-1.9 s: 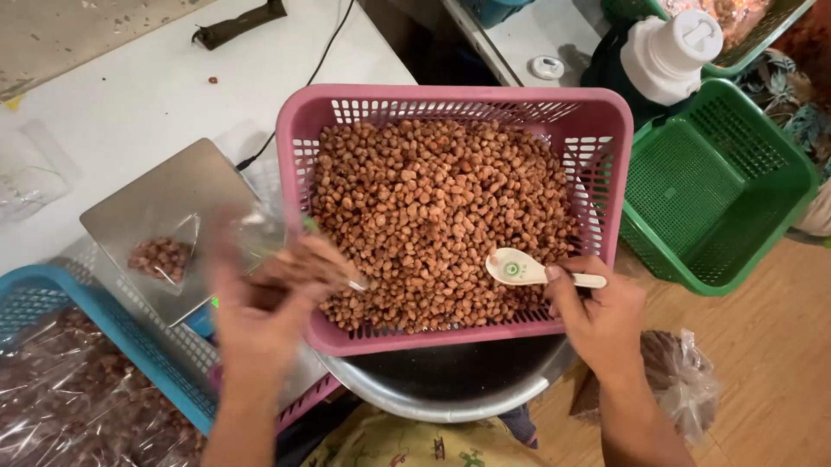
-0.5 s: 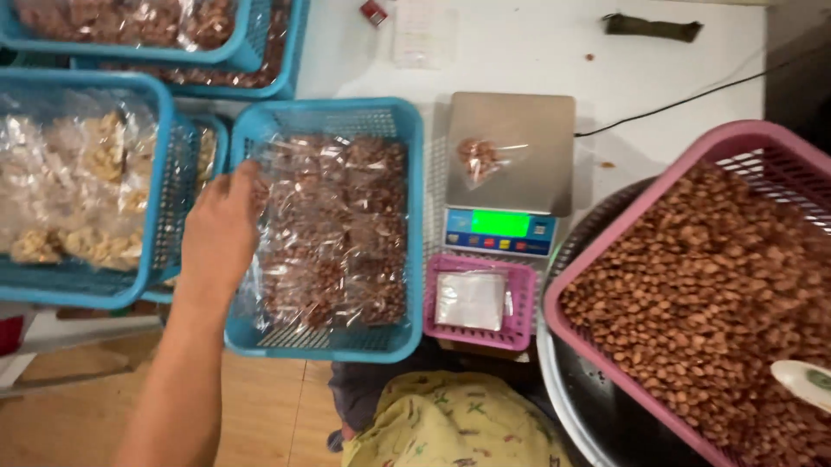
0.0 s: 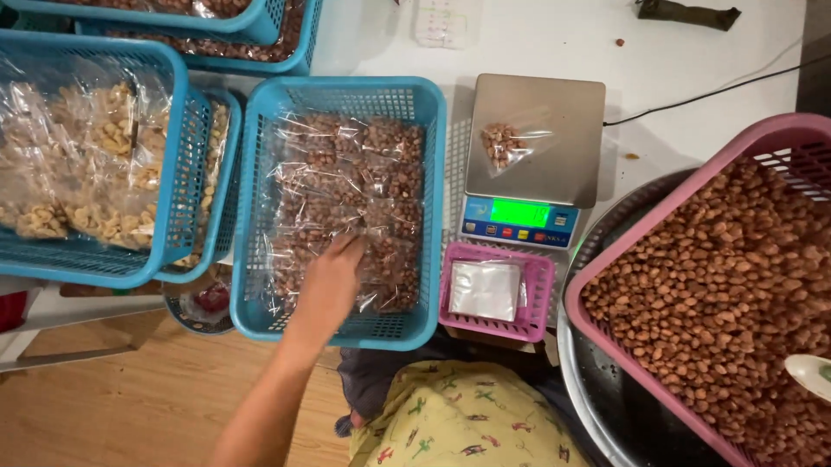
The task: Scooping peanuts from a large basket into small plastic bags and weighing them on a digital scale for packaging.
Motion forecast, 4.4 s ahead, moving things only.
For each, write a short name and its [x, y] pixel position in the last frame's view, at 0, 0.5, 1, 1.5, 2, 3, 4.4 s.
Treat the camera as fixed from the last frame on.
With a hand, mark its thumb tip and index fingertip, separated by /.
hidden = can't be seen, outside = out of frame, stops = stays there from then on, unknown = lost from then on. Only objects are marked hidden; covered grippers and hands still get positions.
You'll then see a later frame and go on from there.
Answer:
white plastic spoon: hidden outside [829, 447] outside outside outside outside
small clear bag of peanuts: hidden hidden hidden [696, 332] [787, 394] [714, 357] [555, 185]
left hand: [374, 258]/[373, 246] [475, 292]/[462, 274] [503, 309]/[488, 304] [678, 341]/[687, 333] [780, 374]/[777, 369] [718, 394]/[717, 359] [568, 184]/[567, 203]

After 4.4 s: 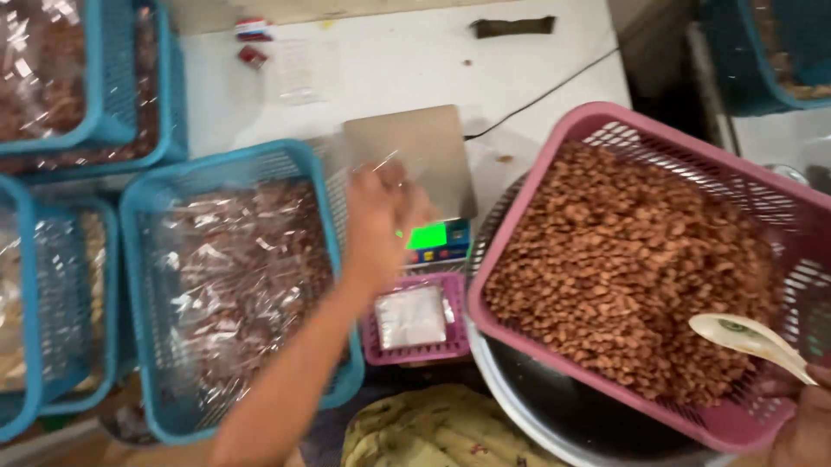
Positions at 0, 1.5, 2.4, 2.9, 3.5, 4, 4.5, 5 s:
white plastic spoon: [753, 340] hidden [731, 352] [774, 371] [747, 333] [776, 331] [763, 330] [744, 357]
small clear bag of peanuts: [413, 208] [383, 178] [383, 178] [383, 178] [383, 178] [383, 178] [383, 178] [359, 130]
small clear bag of peanuts: hidden hidden hidden [638, 338] [657, 333] [593, 307] [418, 203] [375, 175]
left hand: [422, 204]/[435, 218] [353, 333]/[323, 321] [440, 324]/[444, 322] [640, 309]/[640, 313] [656, 341]/[661, 310] [623, 340]/[620, 302] [417, 217]/[431, 208] [364, 120]/[361, 110]

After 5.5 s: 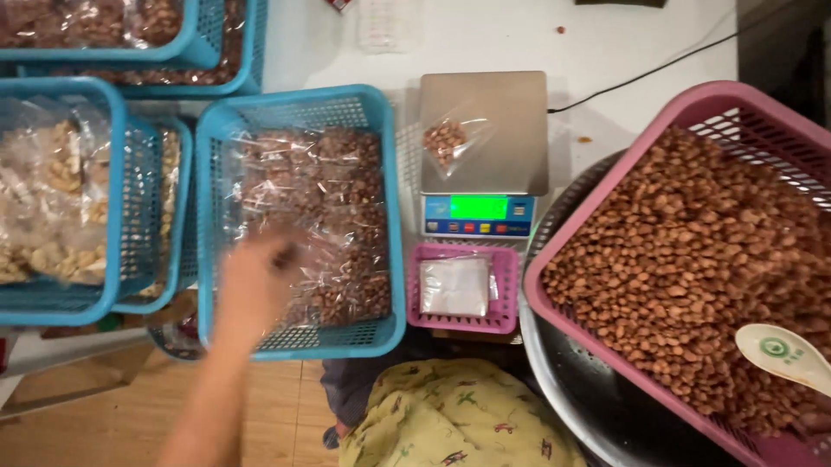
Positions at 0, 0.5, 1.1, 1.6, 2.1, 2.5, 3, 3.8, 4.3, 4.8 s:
white plastic spoon: [823, 389] [823, 380] [792, 397] [799, 372] outside outside outside [804, 375] outside outside
small clear bag of peanuts: hidden hidden hidden hidden [669, 334] [695, 326] [766, 335] [668, 315] [712, 354] [687, 334]
left hand: [296, 266]/[310, 250] [356, 308]/[329, 274] [464, 302]/[443, 303] [459, 296]/[447, 291] [638, 325]/[656, 317] [689, 308]/[686, 308] [753, 355]/[757, 316] [674, 366]/[685, 313] [704, 387]/[739, 330] [681, 360]/[711, 320]

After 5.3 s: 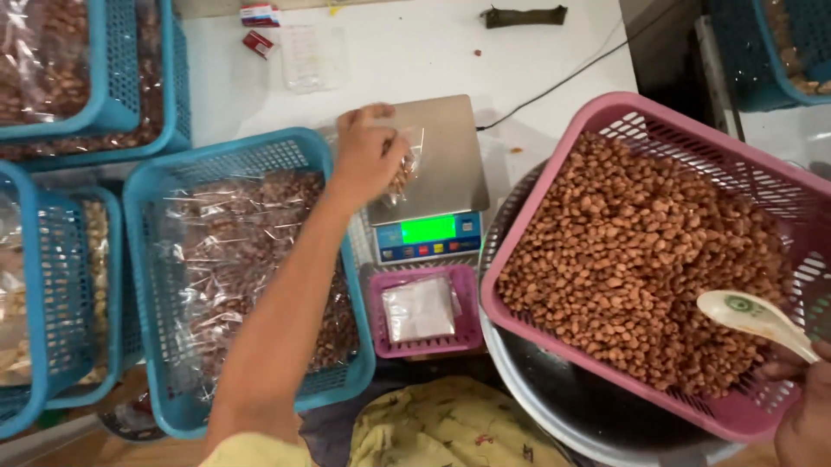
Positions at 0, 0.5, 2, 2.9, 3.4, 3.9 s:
white plastic spoon: [761, 322] [719, 349] [774, 335] [794, 337] [762, 338] [730, 348]
small clear bag of peanuts: [377, 140] [385, 124] [638, 345] [627, 334] [410, 178] [410, 171]
small clear bag of peanuts: [401, 171] [397, 176] [397, 176] [397, 176] [381, 143] [396, 125]
left hand: [402, 134]/[407, 157] [395, 142]/[388, 106] [631, 360]/[649, 343] [622, 354]/[631, 334] [406, 160]/[411, 170] [402, 134]/[399, 106]
right hand: [828, 365]/[813, 345] [747, 361]/[760, 367] [830, 348]/[806, 344] outside [821, 374]/[804, 362] [759, 362]/[763, 360]

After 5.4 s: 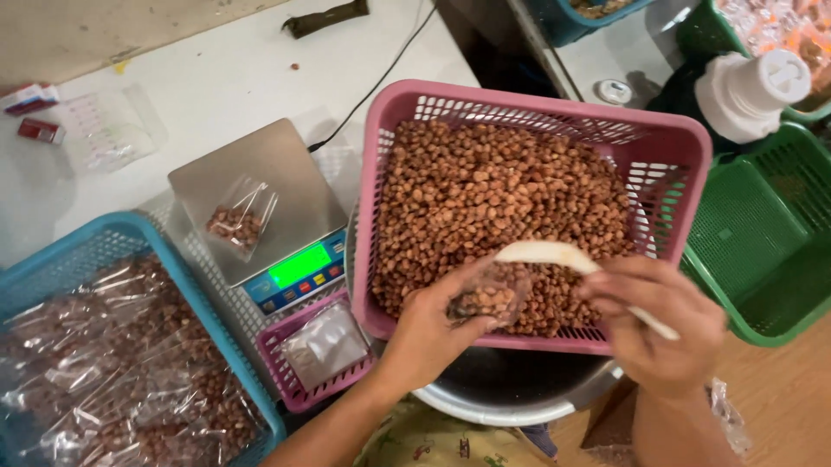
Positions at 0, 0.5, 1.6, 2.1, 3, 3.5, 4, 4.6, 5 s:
white plastic spoon: [574, 258] [612, 242] hidden [624, 236] [585, 267] [602, 259] [634, 269] [652, 254] [588, 264]
small clear bag of peanuts: [239, 221] [239, 221] [174, 398] hidden hidden hidden hidden hidden hidden
small clear bag of peanuts: [491, 296] [271, 237] [234, 215] stops
small clear bag of peanuts: hidden hidden hidden hidden hidden [448, 305] [530, 278] [511, 275] [466, 293]
left hand: [492, 322]/[489, 253] [275, 222]/[248, 204] [150, 412]/[149, 396] [293, 361]/[270, 364] [326, 365]/[316, 356] [425, 313]/[434, 304] [519, 268]/[516, 264] [528, 305]/[521, 264] [473, 319]/[473, 274]
right hand: [597, 294]/[595, 284] [668, 267]/[656, 257] unknown

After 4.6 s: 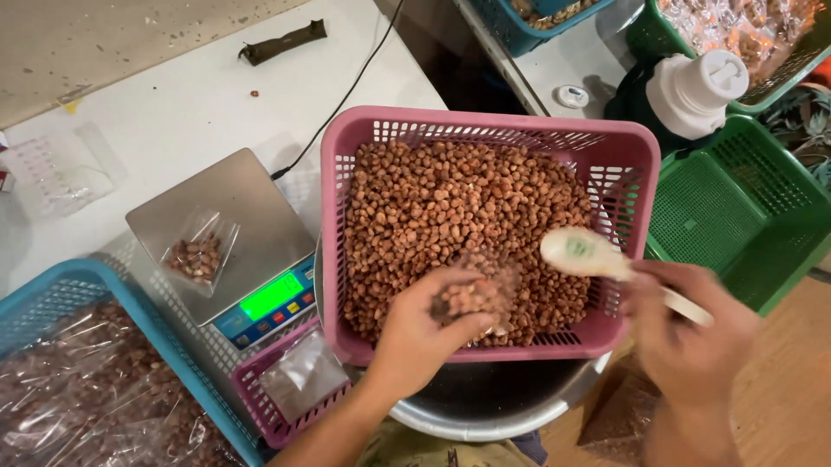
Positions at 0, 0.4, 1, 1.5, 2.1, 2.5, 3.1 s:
white plastic spoon: [610, 263] [554, 275] [579, 266] [551, 268] [552, 270] [564, 266] [563, 256]
small clear bag of peanuts: [475, 296] [433, 317] [473, 315] [467, 313] [398, 323] [448, 326] [463, 320]
left hand: [494, 326]/[485, 283] [442, 344]/[439, 297] [477, 349]/[477, 286] [471, 340]/[472, 297] [399, 355]/[401, 310] [448, 347]/[447, 309] [466, 354]/[466, 301]
right hand: [633, 282]/[631, 271] [574, 272]/[569, 273] [609, 262]/[603, 265] [579, 298]/[577, 292] [574, 267]/[576, 271] [589, 269]/[587, 267] [596, 249]/[587, 253]

